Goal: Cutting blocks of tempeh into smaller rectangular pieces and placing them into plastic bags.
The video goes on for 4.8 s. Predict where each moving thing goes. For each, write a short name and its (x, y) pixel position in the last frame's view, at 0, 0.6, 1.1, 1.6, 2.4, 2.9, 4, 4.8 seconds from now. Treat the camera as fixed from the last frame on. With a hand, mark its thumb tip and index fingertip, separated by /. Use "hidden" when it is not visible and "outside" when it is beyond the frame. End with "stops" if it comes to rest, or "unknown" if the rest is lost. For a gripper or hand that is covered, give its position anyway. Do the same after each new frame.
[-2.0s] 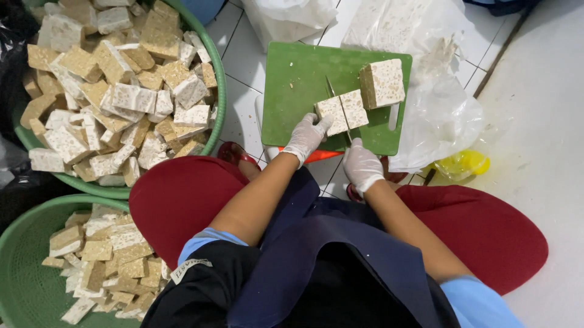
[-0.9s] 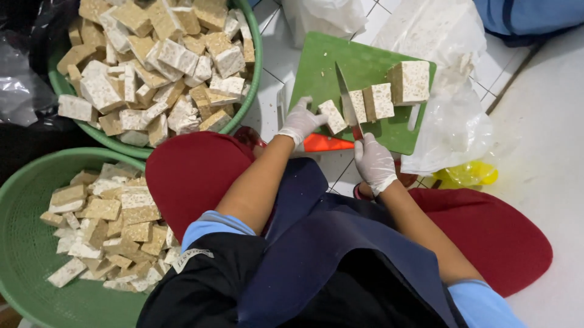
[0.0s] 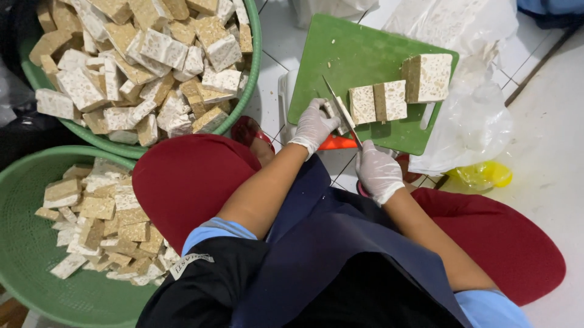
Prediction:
large kitchen knife: (343, 114) (361, 95) (412, 83) (426, 78) (386, 79) (368, 93) (354, 98) (491, 119)
small tempeh piece: (338, 116) (343, 111) (85, 182) hidden hidden hidden hidden hidden
small tempeh piece: (362, 105) (362, 105) (362, 105) (362, 105) (348, 99) (351, 93) (352, 95) (287, 52)
left hand: (339, 122)/(329, 104) (357, 129)/(336, 81) (124, 176)/(97, 168) (176, 90)/(151, 95) (343, 119)/(350, 65) (356, 104)/(339, 73) (358, 100)/(347, 89) (277, 62)/(287, 56)
right hand: (358, 155)/(366, 155) (364, 138)/(370, 140) (405, 113)/(411, 119) (414, 112)/(418, 116) (382, 119)/(390, 115) (375, 132)/(380, 135) (359, 133)/(365, 134) (460, 158)/(467, 156)

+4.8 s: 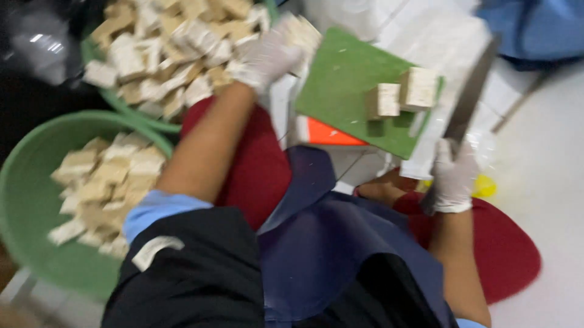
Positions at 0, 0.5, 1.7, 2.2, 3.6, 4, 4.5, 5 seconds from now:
large kitchen knife: (465, 105) (404, 124) (380, 95) (362, 105) (353, 102) (425, 87) (433, 110) (442, 96)
small tempeh piece: (299, 38) (58, 233) hidden hidden hidden hidden hidden hidden
small tempeh piece: hidden hidden (358, 86) (352, 101) (352, 99) (358, 89) (104, 162) hidden
left hand: (291, 45)/(299, 40) (79, 220)/(75, 224) (362, 104)/(351, 68) (354, 113)/(345, 84) (355, 112)/(347, 86) (376, 106)/(358, 84) (117, 162)/(118, 157) (105, 98)/(77, 90)
right hand: (441, 139)/(448, 140) (400, 127)/(399, 132) (382, 128)/(386, 131) (370, 140)/(375, 143) (357, 135)/(363, 138) (414, 120)/(423, 115) (428, 119)/(433, 108) (435, 113)/(433, 114)

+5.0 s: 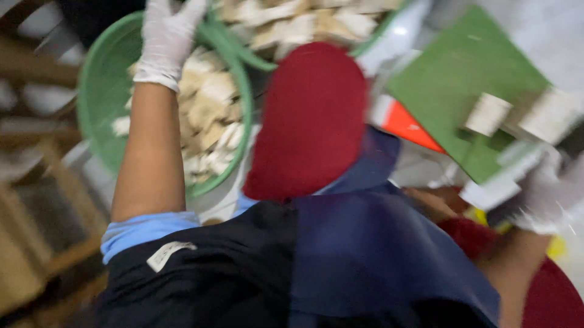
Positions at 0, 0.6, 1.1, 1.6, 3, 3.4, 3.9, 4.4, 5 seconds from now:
large kitchen knife: (577, 139) outside (481, 105) (466, 106) (566, 123) (504, 126) outside outside (551, 109)
medium tempeh piece: (487, 114) (486, 107) (462, 103) (454, 102) (466, 73) (156, 122) hidden hidden hidden
thick tempeh block: (546, 116) (546, 116) (546, 116) (546, 116) (546, 116) (546, 116) (546, 116) (549, 124) (451, 103)
left hand: (213, 7)/outside (472, 126)/(506, 82) (448, 129)/(468, 67) (449, 120)/(456, 81) (464, 97)/(469, 66) (167, 109)/(147, 114) outside (558, 136)/outside (438, 119)/(445, 74)
right hand: (555, 155)/(549, 155) (554, 153)/(564, 158) (466, 145)/(467, 150) (455, 148)/(456, 153) (529, 149)/(526, 158) (498, 137)/(502, 147) outside outside (521, 141)/(526, 140)

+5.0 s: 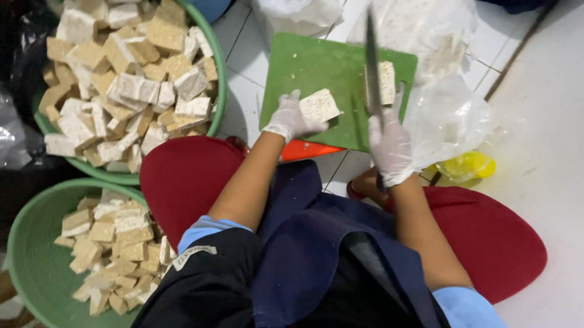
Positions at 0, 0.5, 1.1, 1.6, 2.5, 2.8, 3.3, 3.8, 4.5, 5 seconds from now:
large kitchen knife: (373, 82) (324, 105) (322, 106) (325, 106) (327, 103) (372, 88) (366, 121) (384, 81) (359, 74) (335, 93)
thick tempeh block: (318, 108) (323, 104) (324, 105) (336, 94) (336, 94) (336, 94) (336, 94) (336, 94) (329, 90) (328, 93)
small tempeh piece: hidden hidden hidden (317, 108) (317, 103) (321, 88) (93, 309) hidden hidden hidden
left hand: (315, 128)/(296, 91) (318, 127)/(303, 90) (318, 126)/(305, 91) (324, 121)/(309, 97) (330, 120)/(307, 85) (319, 79)/(318, 70) (100, 301)/(96, 304) (114, 159)/(87, 154) (332, 106)/(325, 68) (332, 107)/(320, 79)
right hand: (371, 119)/(377, 113) (341, 143)/(348, 144) (335, 142)/(342, 142) (339, 143)/(347, 146) (339, 137)/(345, 140) (373, 127)/(380, 128) (363, 115)/(362, 121) (379, 102)/(385, 108) (359, 111)/(366, 109) (346, 130)/(351, 131)

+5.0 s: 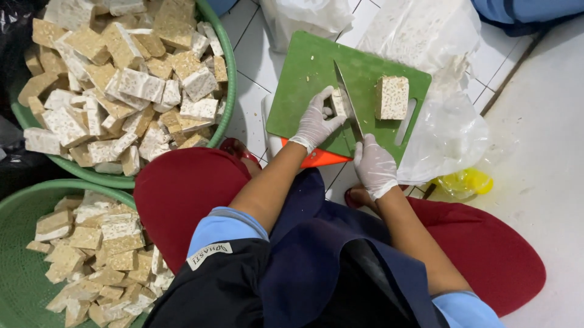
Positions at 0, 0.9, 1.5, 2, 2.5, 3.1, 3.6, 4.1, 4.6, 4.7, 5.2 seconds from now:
large kitchen knife: (349, 106) (347, 102) (404, 101) (357, 123) (487, 140) (485, 103) (439, 93) (356, 114) (347, 110) stops
thick tempeh block: (339, 104) (343, 104) (287, 112) (119, 320) hidden hidden hidden hidden hidden hidden hidden
rectangular tempeh block: (392, 97) (392, 97) (392, 97) (392, 97) (392, 97) (392, 98) (356, 98) (346, 108) stops
left hand: (343, 118)/(332, 89) (348, 123)/(330, 82) (301, 131)/(289, 95) (127, 320)/(107, 324) unknown
right hand: (359, 144)/(363, 145) (355, 142)/(360, 144) (394, 129)/(399, 130) (356, 128)/(363, 130) (480, 145)/(477, 155) (468, 133)/(471, 132) (425, 133)/(431, 130) (368, 150)/(374, 153) (354, 150)/(359, 152) (355, 147)/(360, 148) (365, 149)/(370, 152)

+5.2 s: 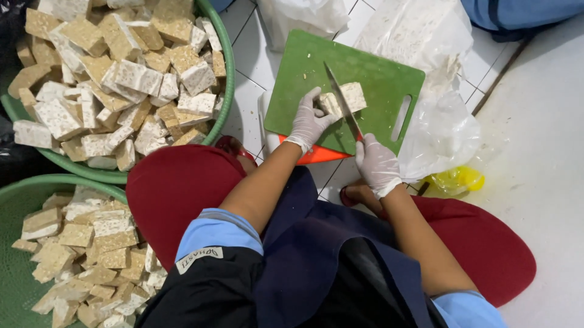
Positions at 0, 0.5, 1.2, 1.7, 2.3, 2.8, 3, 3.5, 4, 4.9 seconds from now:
large kitchen knife: (345, 105) (337, 108) (373, 85) (416, 79) (373, 94) (365, 96) (364, 94) (396, 93) (392, 94) (402, 84)
rectangular tempeh block: (342, 101) (342, 101) (344, 98) (365, 96) (362, 95) (363, 94) (364, 95) (353, 103) (355, 108) (336, 108)
left hand: (335, 119)/(321, 90) (334, 117)/(322, 92) (341, 99)/(335, 70) (368, 110)/(372, 87) (364, 101)/(355, 78) (364, 101)/(358, 84) (365, 102)/(359, 84) (320, 102)/(364, 85) (330, 121)/(375, 95) (332, 140)/(344, 87)
right hand: (359, 143)/(364, 147) (353, 144)/(359, 147) (371, 125)/(374, 132) (403, 115)/(406, 116) (373, 136)/(378, 141) (366, 135)/(370, 136) (364, 134)/(368, 137) (385, 128)/(389, 135) (383, 127)/(387, 130) (390, 119)/(397, 117)

